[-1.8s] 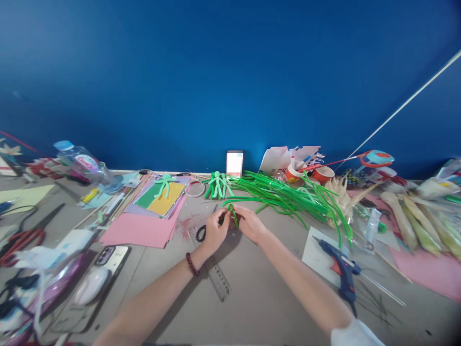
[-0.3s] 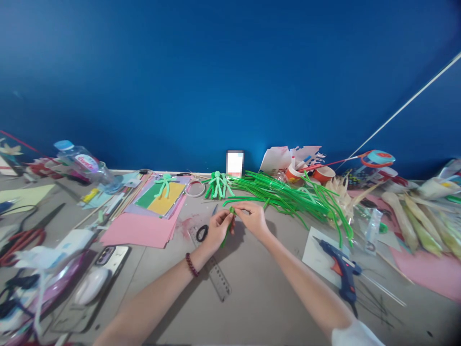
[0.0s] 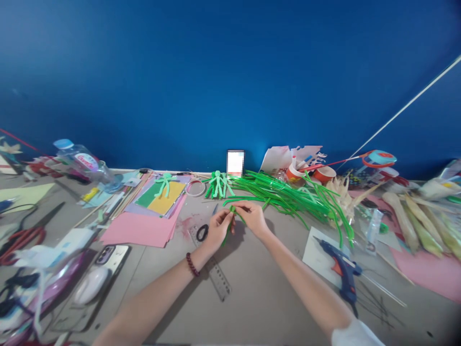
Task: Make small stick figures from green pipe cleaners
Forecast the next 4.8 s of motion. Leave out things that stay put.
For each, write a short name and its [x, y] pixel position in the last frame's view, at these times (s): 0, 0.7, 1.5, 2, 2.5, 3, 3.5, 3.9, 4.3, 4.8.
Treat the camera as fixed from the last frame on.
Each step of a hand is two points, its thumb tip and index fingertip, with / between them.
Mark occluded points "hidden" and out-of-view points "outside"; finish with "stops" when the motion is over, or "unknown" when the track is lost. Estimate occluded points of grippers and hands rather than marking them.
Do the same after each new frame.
left hand: [235, 213]/[233, 221] [232, 212]/[231, 218] [229, 217]/[233, 216] [237, 209]/[238, 216] [237, 210]/[235, 212] [236, 212]/[233, 216] stops
right hand: [235, 208]/[232, 206] [236, 209]/[232, 204] [236, 209]/[231, 206] [240, 205]/[234, 201] [241, 208]/[236, 201] [239, 207]/[233, 206] [234, 211]/[232, 207] [233, 212]/[229, 208] [233, 214]/[230, 215] [238, 208]/[236, 205]

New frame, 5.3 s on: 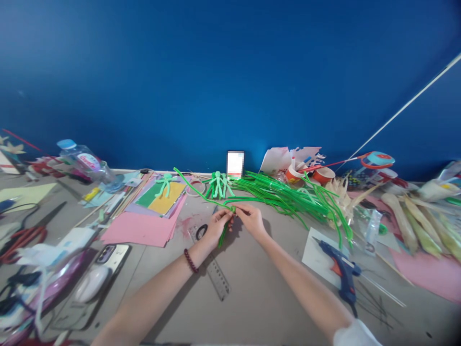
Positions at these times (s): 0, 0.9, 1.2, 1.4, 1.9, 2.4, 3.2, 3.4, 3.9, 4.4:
right hand: [237, 210]/[231, 207] [238, 206]/[235, 206] [236, 209]/[236, 207] [236, 209]/[237, 209] [240, 204]/[234, 206] [241, 211]/[231, 207] [239, 214]/[236, 217] stops

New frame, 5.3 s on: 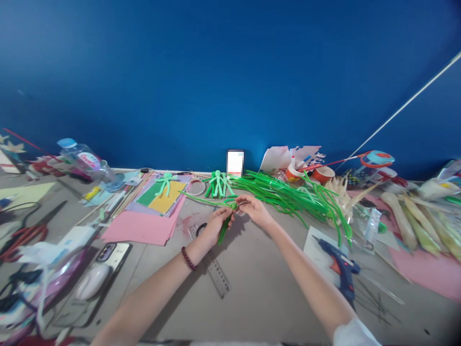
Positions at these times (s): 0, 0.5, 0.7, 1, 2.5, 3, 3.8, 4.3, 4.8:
right hand: [239, 207]/[236, 202] [236, 206]/[237, 205] [236, 205]/[236, 206] [236, 209]/[234, 209] [236, 210]/[236, 213] [236, 209]/[235, 210] [237, 211]/[230, 206] [235, 210]/[230, 210] [234, 212]/[226, 213]

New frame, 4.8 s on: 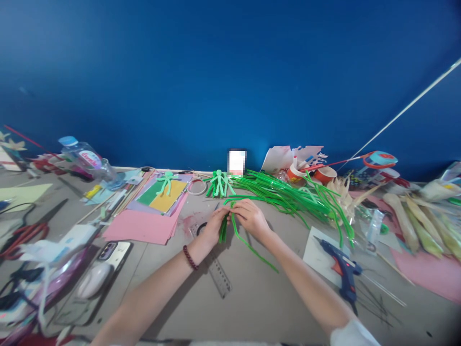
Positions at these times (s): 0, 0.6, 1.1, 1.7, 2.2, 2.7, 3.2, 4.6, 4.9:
right hand: [236, 212]/[228, 213] [239, 212]/[229, 211] [237, 207]/[235, 203] [238, 208]/[234, 207] [240, 206]/[236, 203] [237, 208]/[236, 206] [243, 203]/[239, 201] [238, 206]/[233, 202] [239, 204]/[234, 203]

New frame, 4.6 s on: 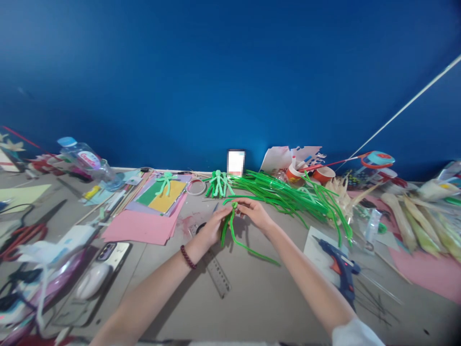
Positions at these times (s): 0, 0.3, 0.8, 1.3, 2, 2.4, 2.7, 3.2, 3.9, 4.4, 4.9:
unfinished green pipe cleaner figure: [232, 216] [233, 215] [231, 215] [228, 213] [225, 214] [229, 218] [225, 225] stops
blue hot glue gun: [342, 263] [342, 263] [342, 263] [342, 263] [342, 263] [342, 263] [342, 263] [342, 263] [342, 264] [354, 268] [325, 242]
left hand: [233, 208]/[233, 213] [236, 210]/[233, 214] [234, 209]/[232, 211] [229, 206]/[227, 208] [224, 207]/[226, 207] [233, 210]/[232, 212] [227, 219]/[226, 217] [227, 220]/[225, 218] [227, 219]/[226, 221] [229, 220]/[228, 223] [229, 221]/[229, 224]
right hand: [237, 207]/[232, 202] [238, 205]/[233, 203] [239, 201]/[238, 206] [229, 217]/[233, 223] [208, 257]/[206, 251] [236, 234]/[233, 239] [283, 251]/[281, 253] [356, 295]/[364, 303] [336, 280]/[344, 299] [349, 288]/[348, 286] [313, 253]/[311, 258]

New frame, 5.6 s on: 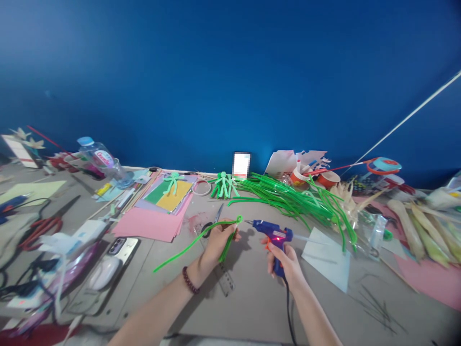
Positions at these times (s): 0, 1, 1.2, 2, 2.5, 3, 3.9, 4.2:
blue hot glue gun: [274, 234] [267, 242] stops

